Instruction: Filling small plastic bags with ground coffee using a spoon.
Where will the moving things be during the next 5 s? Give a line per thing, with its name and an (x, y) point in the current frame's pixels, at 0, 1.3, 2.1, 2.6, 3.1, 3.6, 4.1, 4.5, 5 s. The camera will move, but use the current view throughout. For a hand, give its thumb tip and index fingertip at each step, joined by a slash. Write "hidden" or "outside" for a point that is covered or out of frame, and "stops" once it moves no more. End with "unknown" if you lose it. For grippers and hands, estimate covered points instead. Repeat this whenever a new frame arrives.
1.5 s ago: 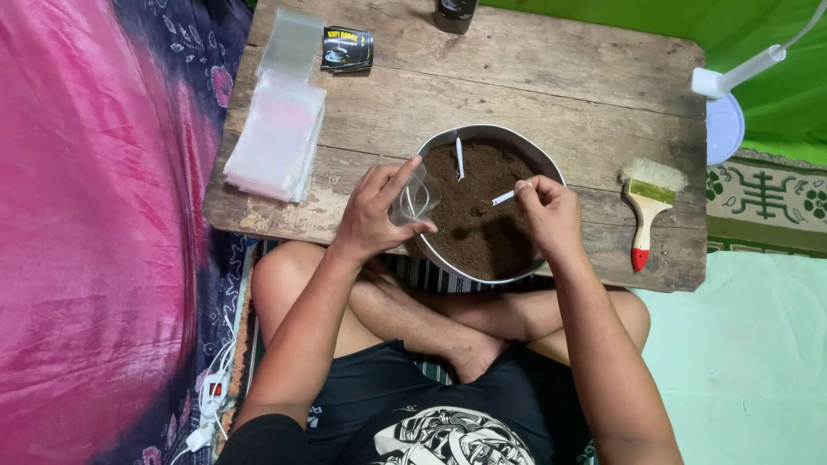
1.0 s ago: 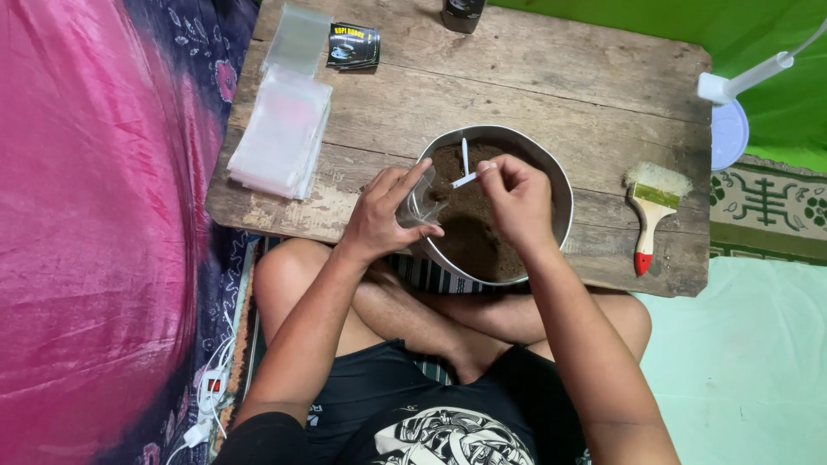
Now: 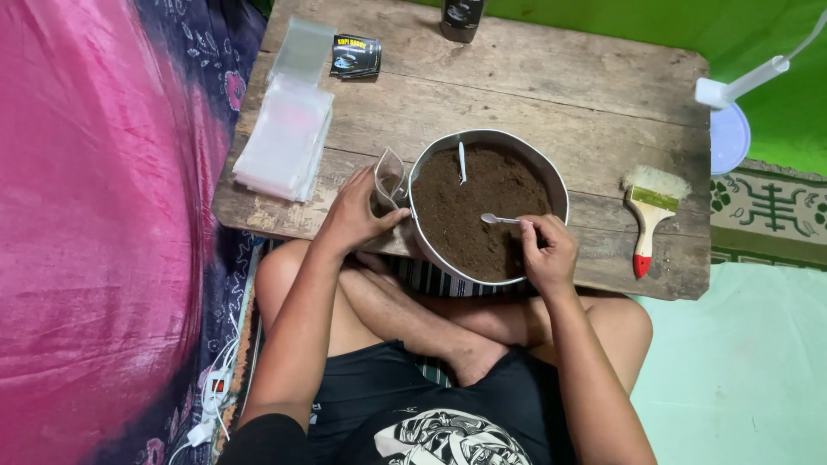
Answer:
clear plastic bag with ground coffee: (389, 185) (378, 186) (394, 190) (404, 193) (401, 192) (373, 182) (382, 186) (378, 185) (369, 179)
small white spoon: (510, 221) (509, 211) (496, 215) (503, 207) (464, 174) (412, 167) (520, 198) (519, 217) (518, 217)
left hand: (402, 219)/(393, 171) (401, 227)/(379, 141) (418, 221)/(402, 153) (425, 225)/(412, 161) (421, 224)/(409, 161) (390, 199)/(379, 139) (404, 207)/(380, 146) (400, 208)/(377, 143) (383, 208)/(364, 135)
right hand: (525, 220)/(518, 221) (524, 209)/(521, 216) (511, 209)/(508, 218) (522, 201)/(517, 211) (482, 165)/(475, 176) (434, 169)/(426, 166) (544, 204)/(534, 204) (536, 221)/(531, 224) (533, 218)/(528, 223)

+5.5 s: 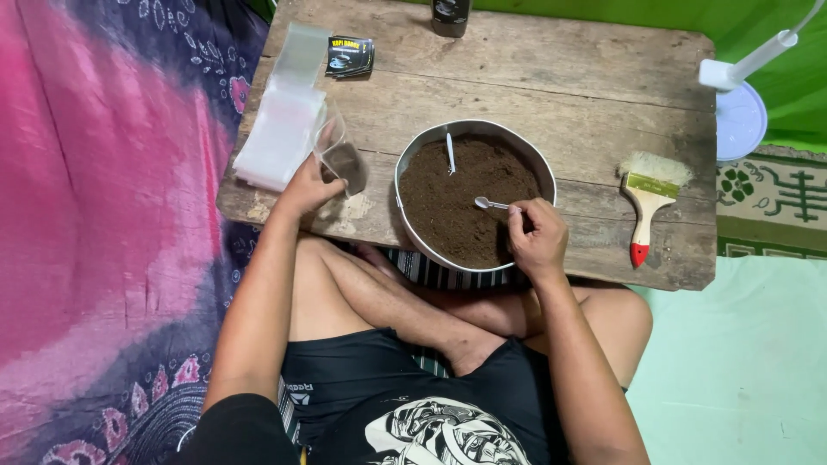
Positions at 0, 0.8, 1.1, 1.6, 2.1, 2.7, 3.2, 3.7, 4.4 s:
small white spoon: (500, 205) (488, 208) (489, 209) (486, 216) (487, 217) (489, 214) (488, 213) (477, 226) (513, 208)
small white spoon: (450, 152) (445, 146) (458, 146) (430, 142) (448, 178) hidden hidden (436, 192) (420, 187)
left hand: (345, 184)/(331, 119) (450, 158)/(436, 151) (456, 162)/(445, 153) (424, 152)/(420, 146) (436, 189)/(439, 177) (451, 192)/(446, 179) (464, 225)/(462, 223) (436, 192)/(436, 187) (423, 187)/(425, 184)
right hand: (513, 206)/(511, 212) (503, 215)/(504, 213) (503, 217)/(504, 215) (492, 218)/(503, 222) (492, 217)/(504, 222) (493, 216)/(502, 219) (494, 216)/(501, 219) (486, 229)/(496, 233) (520, 211)/(523, 215)

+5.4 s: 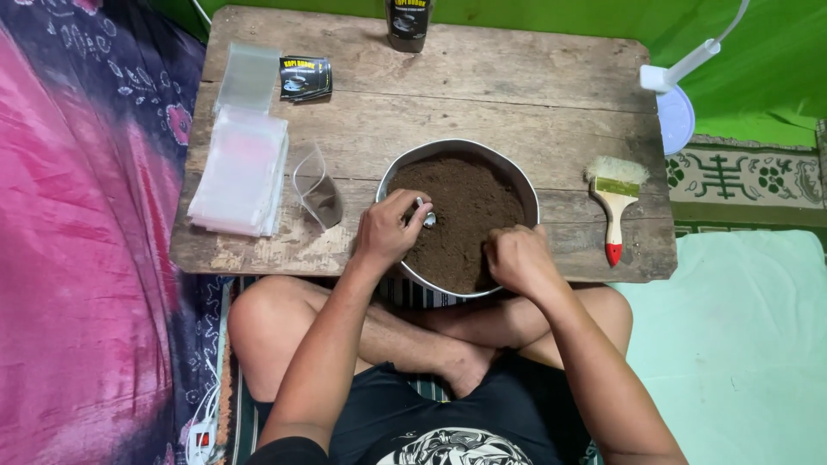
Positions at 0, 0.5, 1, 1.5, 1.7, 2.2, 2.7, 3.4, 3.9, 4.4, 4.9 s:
small white spoon: (491, 237) (483, 248) (482, 248) (472, 268) (464, 264) (445, 255) (426, 246) (464, 227) (491, 215) (502, 209) (496, 221)
small white spoon: (423, 209) (422, 209) (424, 209) (422, 210) (424, 209) (424, 207) (410, 198) (402, 195) (423, 207) (442, 196) (467, 201)
left hand: (426, 207)/(426, 203) (424, 207)/(425, 203) (427, 209)/(428, 204) (425, 209)/(426, 204) (426, 208)/(427, 204) (427, 206)/(428, 203) (413, 195)/(415, 191) (408, 192)/(408, 187) (426, 211)/(424, 206) (440, 200)/(441, 194) (463, 201)/(463, 205)
right hand: (491, 250)/(497, 253) (487, 247)/(496, 254) (484, 244)/(498, 247) (478, 258)/(484, 257) (505, 220)/(503, 222) (471, 231)/(478, 230) (433, 252)/(443, 247) (472, 235)/(483, 233) (494, 222)/(508, 226) (505, 215)/(516, 223) (497, 225)/(506, 231)

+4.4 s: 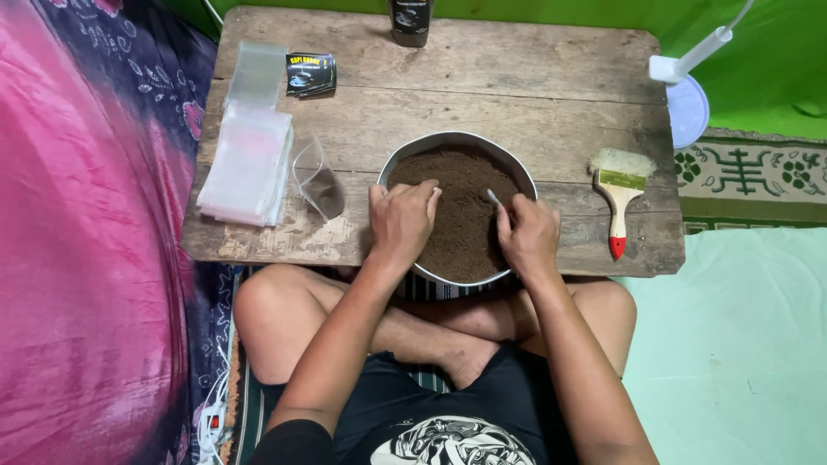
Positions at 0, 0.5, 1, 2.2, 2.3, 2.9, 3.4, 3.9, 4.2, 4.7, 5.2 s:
small white spoon: (498, 203) (491, 215) (500, 210) (465, 218) (479, 195) (496, 196) (488, 215) (483, 226) (479, 237) (466, 233) (482, 223)
small white spoon: (437, 190) (463, 195) hidden (407, 203) stops
left hand: (435, 193)/(436, 188) (458, 195)/(459, 199) (455, 206)/(448, 210) (404, 199)/(409, 199) stops
right hand: (501, 209)/(512, 217) (493, 219)/(502, 225) (499, 214)/(514, 220) (471, 220)/(473, 226) (488, 203)/(492, 207) (504, 206)/(508, 210) (498, 227)/(499, 227) (487, 230)/(489, 235) (481, 237)/(492, 246) (470, 230)/(477, 236) (487, 219)/(500, 225)

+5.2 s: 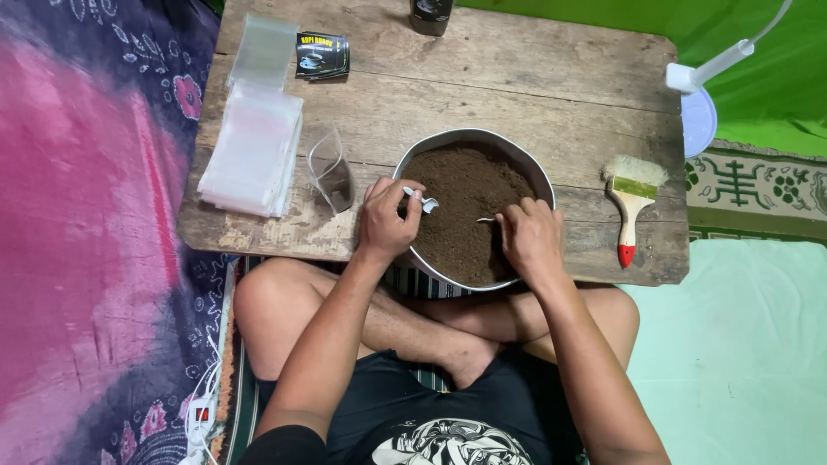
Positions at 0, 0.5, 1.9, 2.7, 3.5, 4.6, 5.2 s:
small white spoon: (492, 220) (441, 247) (488, 222) (520, 225) hidden (517, 204) (520, 208)
small white spoon: (419, 196) (418, 191) (419, 192) (419, 194) (418, 195) (462, 212) (470, 188)
left hand: (415, 192)/(420, 193) (414, 188)/(423, 187) (417, 188)/(424, 187) (417, 190)/(423, 189) (416, 191)/(422, 190) (462, 216)/(466, 213) (472, 189)/(474, 185)
right hand: (497, 216)/(510, 223) (446, 244)/(457, 246) (497, 231)/(508, 229) (525, 221)/(534, 228) (490, 220)/(497, 223) (520, 209)/(523, 209) (522, 212)/(526, 213)

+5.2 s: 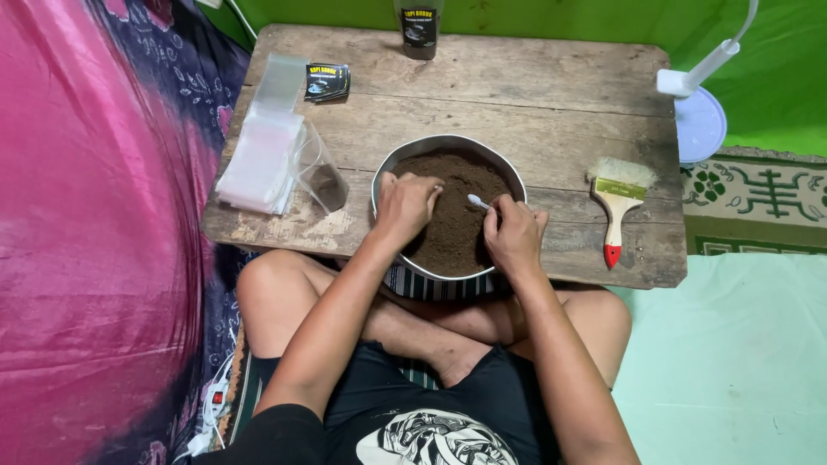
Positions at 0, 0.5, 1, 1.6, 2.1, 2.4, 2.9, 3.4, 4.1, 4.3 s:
small white spoon: (486, 207) (484, 206) (481, 208) (486, 196) (489, 187) (462, 208) (468, 213) (467, 213) (448, 173) (436, 166)
small white spoon: (438, 189) (416, 208) (424, 205) (405, 194) (379, 197) (378, 196) (380, 197) (382, 198) (383, 200) (376, 193)
left hand: (440, 190)/(442, 187) (419, 215)/(412, 219) (426, 212)/(422, 216) (405, 197)/(410, 193) (378, 196)/(383, 193) (378, 194)/(383, 191) (379, 194)/(383, 192) (381, 195)/(387, 193) (380, 196)/(386, 195) (374, 192)/(381, 188)
right hand: (488, 211)/(492, 211) (487, 211)/(491, 210) (486, 214)/(489, 214) (490, 203)/(488, 203) (499, 193)/(496, 190) (463, 211)/(470, 213) (472, 218)/(479, 216) (470, 213)/(481, 215) (452, 173)/(461, 173) (439, 168)/(447, 170)

